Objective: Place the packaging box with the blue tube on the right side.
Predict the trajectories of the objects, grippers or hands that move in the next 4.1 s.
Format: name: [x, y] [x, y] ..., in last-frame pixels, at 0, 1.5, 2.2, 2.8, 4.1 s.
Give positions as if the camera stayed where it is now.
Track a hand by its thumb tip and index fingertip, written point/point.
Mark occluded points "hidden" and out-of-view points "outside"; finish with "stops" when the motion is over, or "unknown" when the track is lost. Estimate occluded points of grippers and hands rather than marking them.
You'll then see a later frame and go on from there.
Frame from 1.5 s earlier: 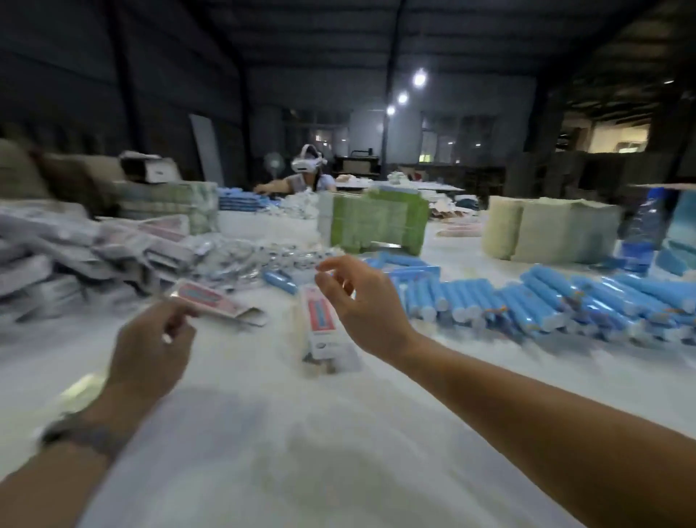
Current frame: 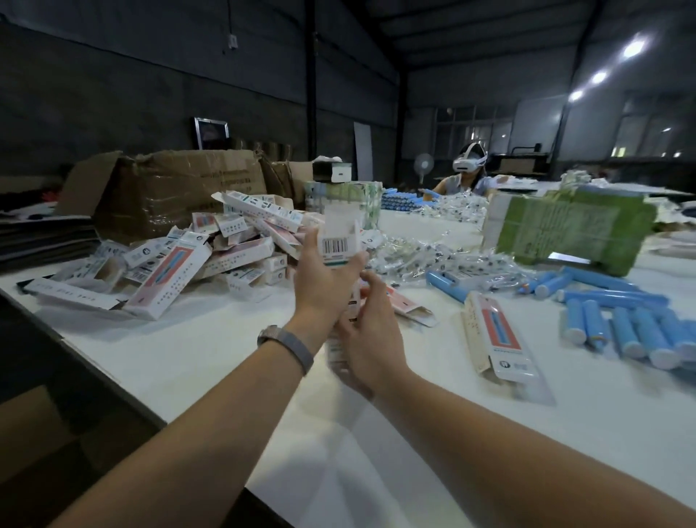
white toothbrush packaging box: [339, 278] [386, 305] [386, 305] [386, 304] [395, 307]
blue tube: hidden [594, 320] [576, 301] [463, 222] [439, 172]
left hand: [363, 250]/[337, 228] [381, 267]/[379, 266] [383, 267]/[379, 265] [383, 266]/[378, 266] [400, 268]/[389, 272]
right hand: [331, 306]/[355, 272] [581, 338]/[561, 335] [561, 277]/[573, 273] [467, 243]/[446, 254] [404, 194]/[481, 91]

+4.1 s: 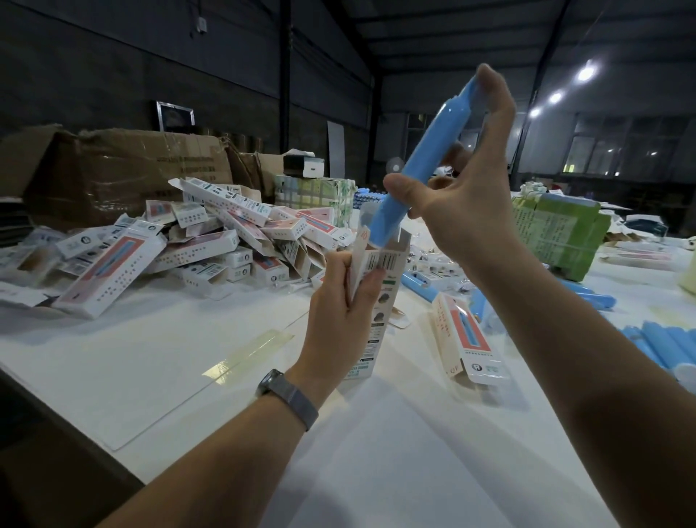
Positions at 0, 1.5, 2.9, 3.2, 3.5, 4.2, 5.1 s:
white toothbrush packaging box: [370, 308] [360, 306] [333, 284] [335, 285] [332, 288] [364, 298] [363, 300]
small wrapped toothbrush head: hidden hidden hidden hidden [391, 237] [413, 222] [392, 245]
left hand: [376, 266]/[364, 270] [366, 264]/[353, 269] [342, 252]/[327, 250] [343, 249]/[328, 251] [339, 253]/[325, 254] [375, 274]/[357, 268] [377, 273]/[359, 268]
right hand: [384, 185]/[468, 78] [355, 236]/[349, 244] [378, 287]/[374, 290] [386, 280]/[379, 285] [391, 232]/[392, 210] [426, 203]/[445, 181] [401, 243]/[399, 238]

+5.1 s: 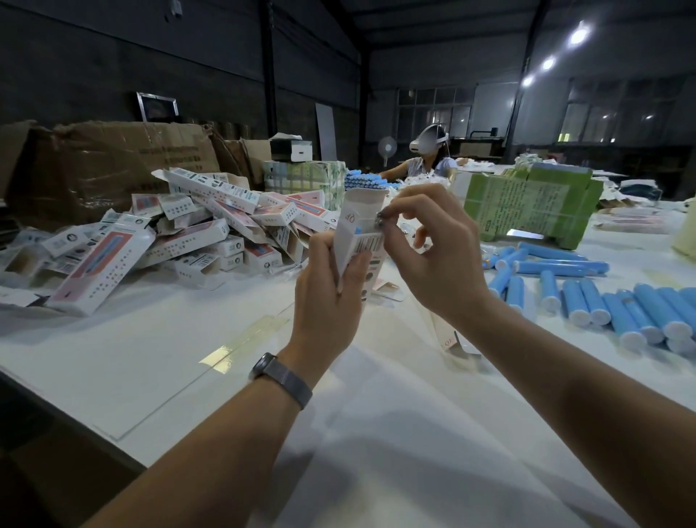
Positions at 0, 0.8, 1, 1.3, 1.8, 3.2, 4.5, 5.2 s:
white toothbrush packaging box: [353, 278] [352, 291] [351, 292] [352, 292] [351, 291] [353, 292] [355, 289] [359, 290]
left hand: [365, 250]/[347, 247] [346, 240]/[340, 220] [345, 239]/[339, 224] [345, 239]/[339, 224] [346, 238]/[338, 218] [341, 229]/[349, 229] [394, 278]/[355, 208] [392, 282]/[357, 203]
right hand: [388, 218]/[386, 214] [366, 236]/[382, 199] [366, 235]/[367, 213] [365, 237]/[366, 224] [363, 237]/[387, 209] [354, 228]/[353, 232] [358, 215]/[369, 225] [356, 218]/[358, 219]

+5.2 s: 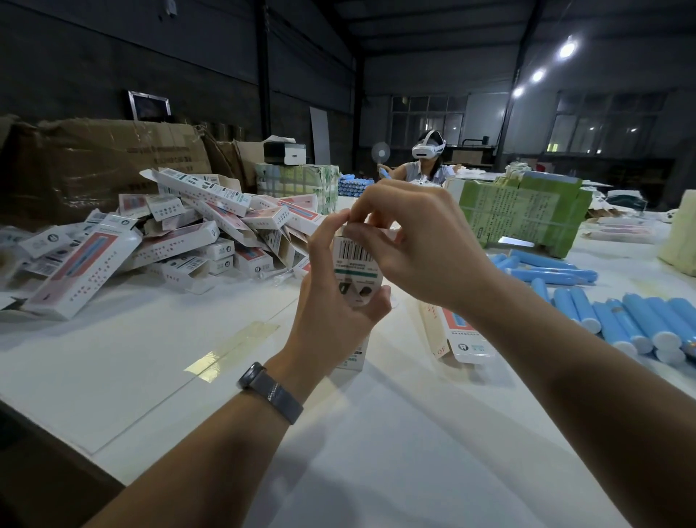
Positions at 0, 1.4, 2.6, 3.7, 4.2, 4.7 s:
left hand: [385, 290]/[351, 209] [372, 284]/[340, 237] [382, 289]/[343, 220] [343, 260]/[341, 230] [332, 247]/[328, 220] unknown
right hand: [350, 224]/[351, 225] [344, 235]/[361, 228] [360, 223]/[356, 225] [356, 232]/[363, 234] [335, 281]/[349, 198] unknown

